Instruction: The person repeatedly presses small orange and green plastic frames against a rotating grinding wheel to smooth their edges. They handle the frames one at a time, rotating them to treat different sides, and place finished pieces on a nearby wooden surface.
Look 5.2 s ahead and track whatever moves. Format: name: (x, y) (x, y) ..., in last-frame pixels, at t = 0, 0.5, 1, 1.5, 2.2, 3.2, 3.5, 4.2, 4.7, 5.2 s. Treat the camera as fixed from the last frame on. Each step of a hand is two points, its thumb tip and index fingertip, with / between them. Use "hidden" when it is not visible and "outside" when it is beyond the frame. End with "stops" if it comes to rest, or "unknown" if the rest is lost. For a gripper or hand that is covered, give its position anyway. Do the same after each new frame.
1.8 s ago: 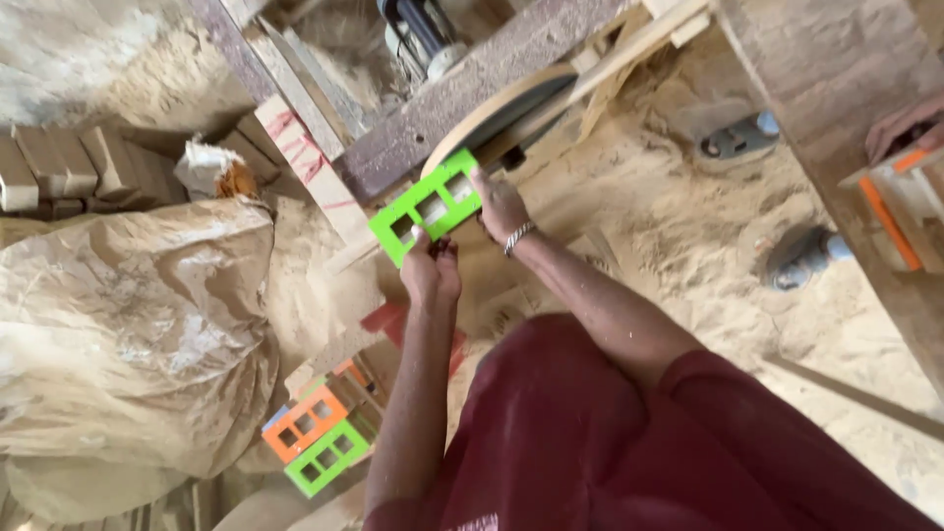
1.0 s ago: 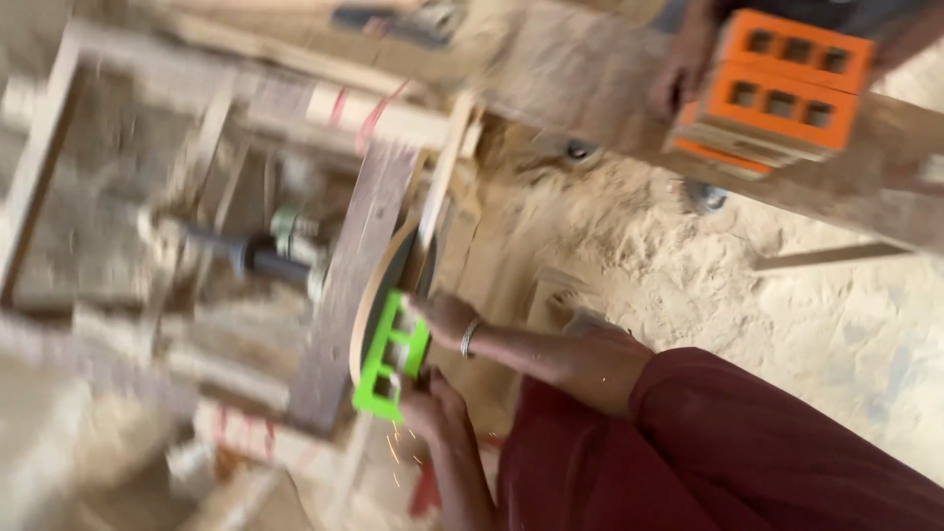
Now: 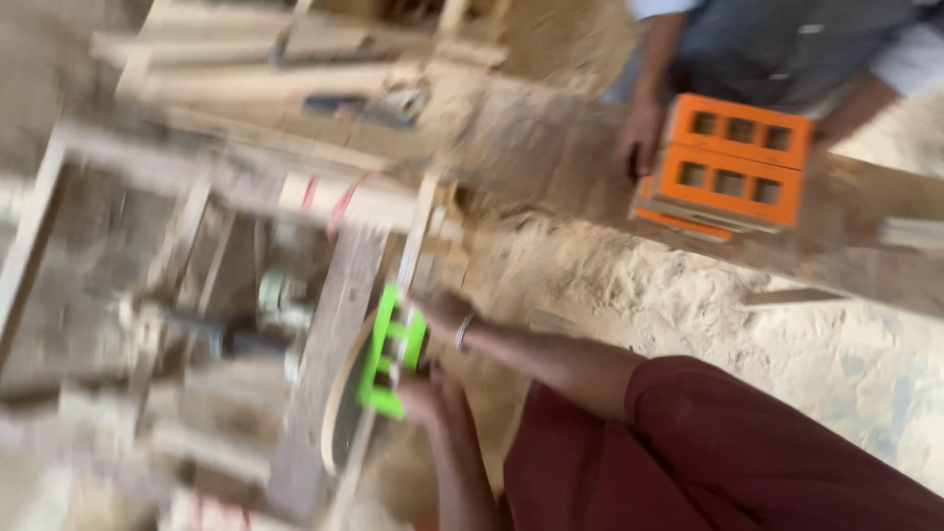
green three-hole wooden frame: (392, 353) (428, 357) (372, 450) (359, 444) (384, 370) (481, 398) (475, 449) (390, 435) (401, 437) (422, 375)
left hand: (420, 358)/(411, 348) (426, 391)/(410, 380) (378, 474)/(376, 469) (358, 463)/(361, 458) (384, 391)/(393, 388) (513, 434)/(443, 432) (488, 468)/(442, 447) (373, 453)/(386, 433) (384, 447)/(395, 432) (401, 389)/(408, 382)
right hand: (411, 295)/(425, 316) (461, 301)/(437, 292) (386, 408)/(397, 410) (362, 395)/(397, 407) (394, 317)/(425, 335) (474, 391)/(472, 358) (460, 444)/(451, 406) (377, 425)/(400, 428) (384, 420)/(410, 426) (406, 356)/(423, 362)

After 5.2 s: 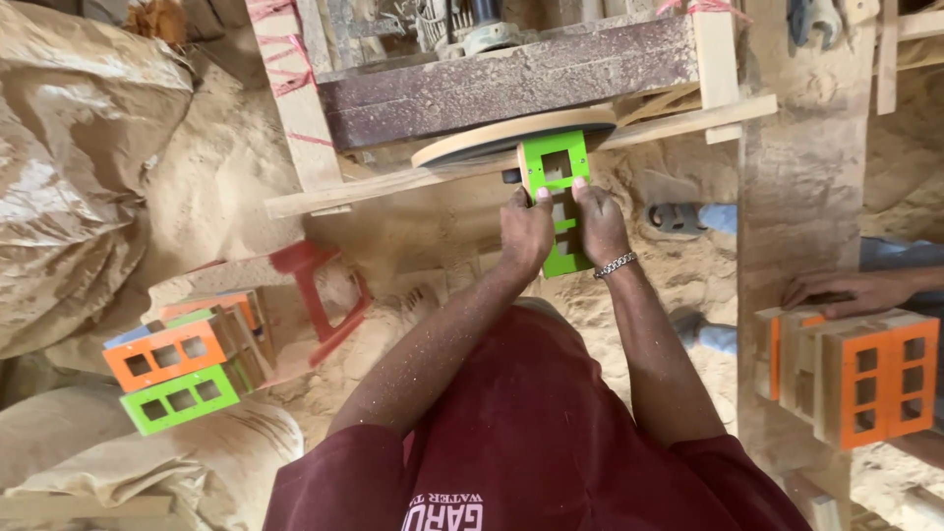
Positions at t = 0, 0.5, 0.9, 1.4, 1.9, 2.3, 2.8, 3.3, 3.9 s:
green three-hole wooden frame: (559, 204) (576, 195) (504, 279) (424, 188) (427, 180) (464, 181) (543, 169) (604, 162) (710, 271)
left hand: (542, 191)/(534, 191) (562, 176)/(560, 175) (463, 263)/(474, 249) (387, 208)/(390, 193) (391, 202)/(390, 184) (434, 195)/(439, 180) (510, 186)/(520, 178) (574, 175)/(568, 164) (665, 307)/(652, 251)
right hand: (580, 180)/(566, 198) (596, 169)/(578, 183) (529, 270)/(543, 242) (487, 182)/(470, 202) (490, 167)/(479, 208) (535, 163)/(521, 200) (616, 156)/(591, 199) (682, 150)/(653, 184) (803, 306)/(750, 235)

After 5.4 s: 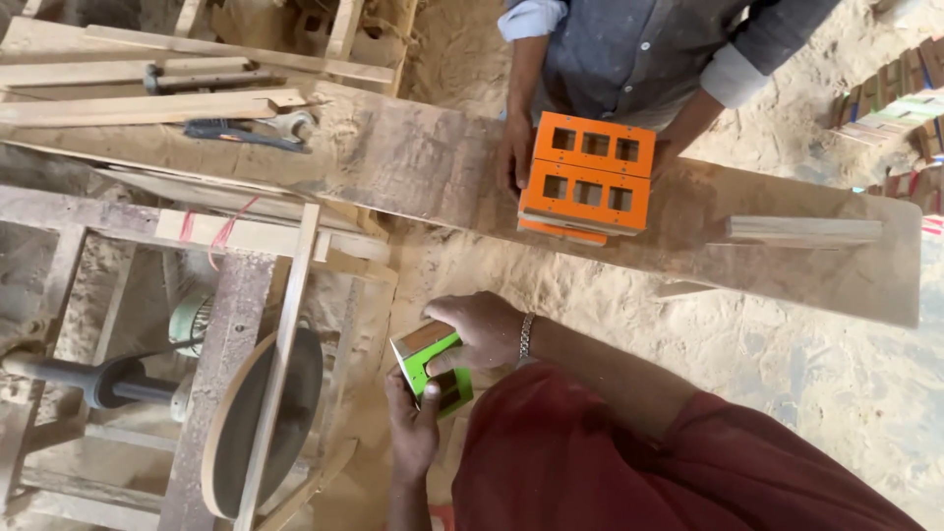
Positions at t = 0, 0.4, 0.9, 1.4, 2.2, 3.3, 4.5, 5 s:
green three-hole wooden frame: (432, 369) (414, 387) (401, 432) (363, 472) (313, 465) (298, 390) (345, 415) (319, 460)
left hand: (431, 383)/(417, 360) (402, 398)/(400, 381) (393, 435)/(385, 415) (342, 493)/(347, 472) (295, 478)/(307, 455) (276, 407)/(300, 398) (356, 449)/(316, 424) (336, 468)/(334, 460)
right hand: (436, 373)/(427, 315) (579, 189)/(571, 181) (547, 359)/(501, 308) (421, 364)/(404, 341) (292, 448)/(318, 466) (282, 371)/(317, 391) (371, 423)/(349, 377) (341, 443)/(330, 414)

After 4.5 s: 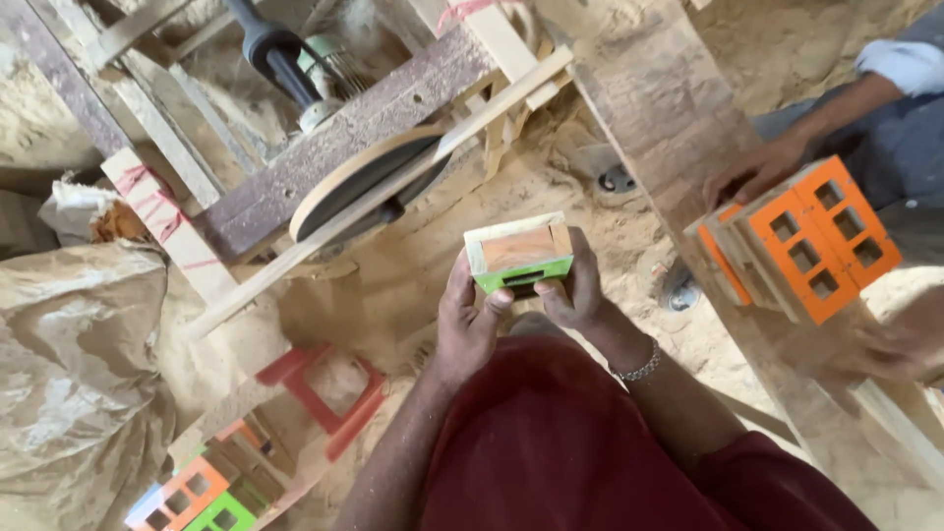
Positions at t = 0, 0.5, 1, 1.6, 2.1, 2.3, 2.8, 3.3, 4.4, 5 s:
green three-hole wooden frame: (519, 257) (453, 266) (399, 250) (339, 203) (364, 191) (388, 176) (687, 152) (877, 275) hidden hidden
left hand: (508, 292)/(488, 241) (452, 283)/(450, 275) (367, 270)/(382, 261) (328, 226)/(339, 217) (359, 209)/(373, 209) (377, 190)/(387, 190) (573, 216)/(585, 205) (915, 360)/(943, 368) (266, 463)/(247, 491) (267, 497)/(253, 506)
right hand: (538, 284)/(545, 230) (480, 270)/(494, 242) (462, 240)/(466, 223) (377, 182)/(375, 197) (408, 170)/(407, 177) (420, 155)/(419, 157) (669, 166)/(676, 147) (877, 312)/(876, 301) (500, 326)/(500, 309) (455, 327)/(456, 309)

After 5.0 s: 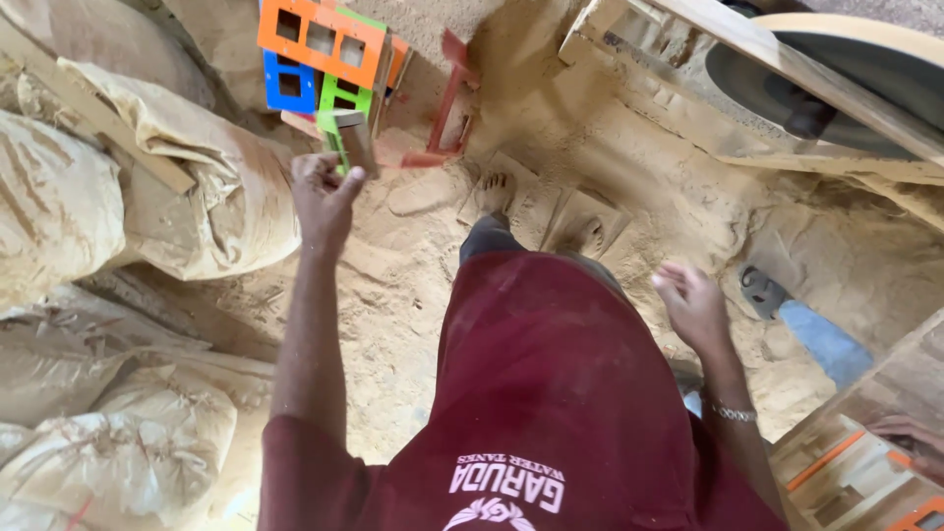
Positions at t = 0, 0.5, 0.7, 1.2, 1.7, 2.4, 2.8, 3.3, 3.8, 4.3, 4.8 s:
green three-hole wooden frame: (344, 145) (639, 215) (730, 246) (744, 143) (726, 96) (831, 144) (897, 186) outside (893, 298) (800, 274) (756, 169)
left hand: (369, 173)/(348, 161) (653, 294)/(654, 276) (668, 286)/(662, 259) (691, 138)/(687, 136) (673, 91)/(671, 102) (778, 142)/(770, 151) (847, 180)/(829, 184) (896, 214)/(885, 206) (784, 272)/(809, 208) (724, 267)/(753, 217) (735, 144)/(741, 160)
right hand: (654, 278)/(662, 264) (656, 292)/(678, 245) (736, 300)/(745, 266) (806, 182)/(759, 184) (809, 133)/(751, 141) (903, 181)/(837, 199) outside/(928, 211) outside (894, 363)/outside (768, 289)/(826, 262) (795, 171)/(735, 169)

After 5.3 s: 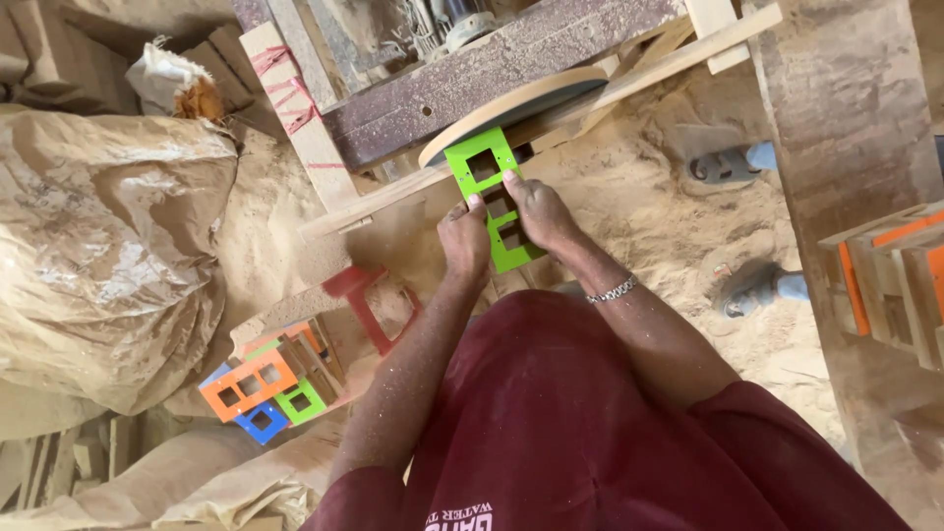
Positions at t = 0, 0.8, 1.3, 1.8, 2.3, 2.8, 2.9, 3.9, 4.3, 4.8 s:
green three-hole wooden frame: (496, 199) (583, 155) (565, 227) (457, 187) (444, 181) (530, 143) (544, 136) (676, 181) (631, 259) (577, 258)
left hand: (476, 196)/(489, 205) (562, 156)/(558, 160) (543, 221)/(530, 192) (429, 211)/(424, 200) (424, 202)/(420, 189) (509, 166)/(500, 155) (526, 159)/(519, 152) (622, 226)/(610, 187) (581, 295)/(556, 233) (554, 272)/(546, 240)
right hand: (511, 174)/(507, 209) (604, 129)/(584, 155) (575, 207)/(577, 197) (515, 174)/(504, 196) (505, 152)/(492, 162) (600, 107)/(579, 142) (616, 99)/(592, 134) (742, 194)/(730, 154) (694, 300)/(697, 240) (587, 278)/(609, 206)

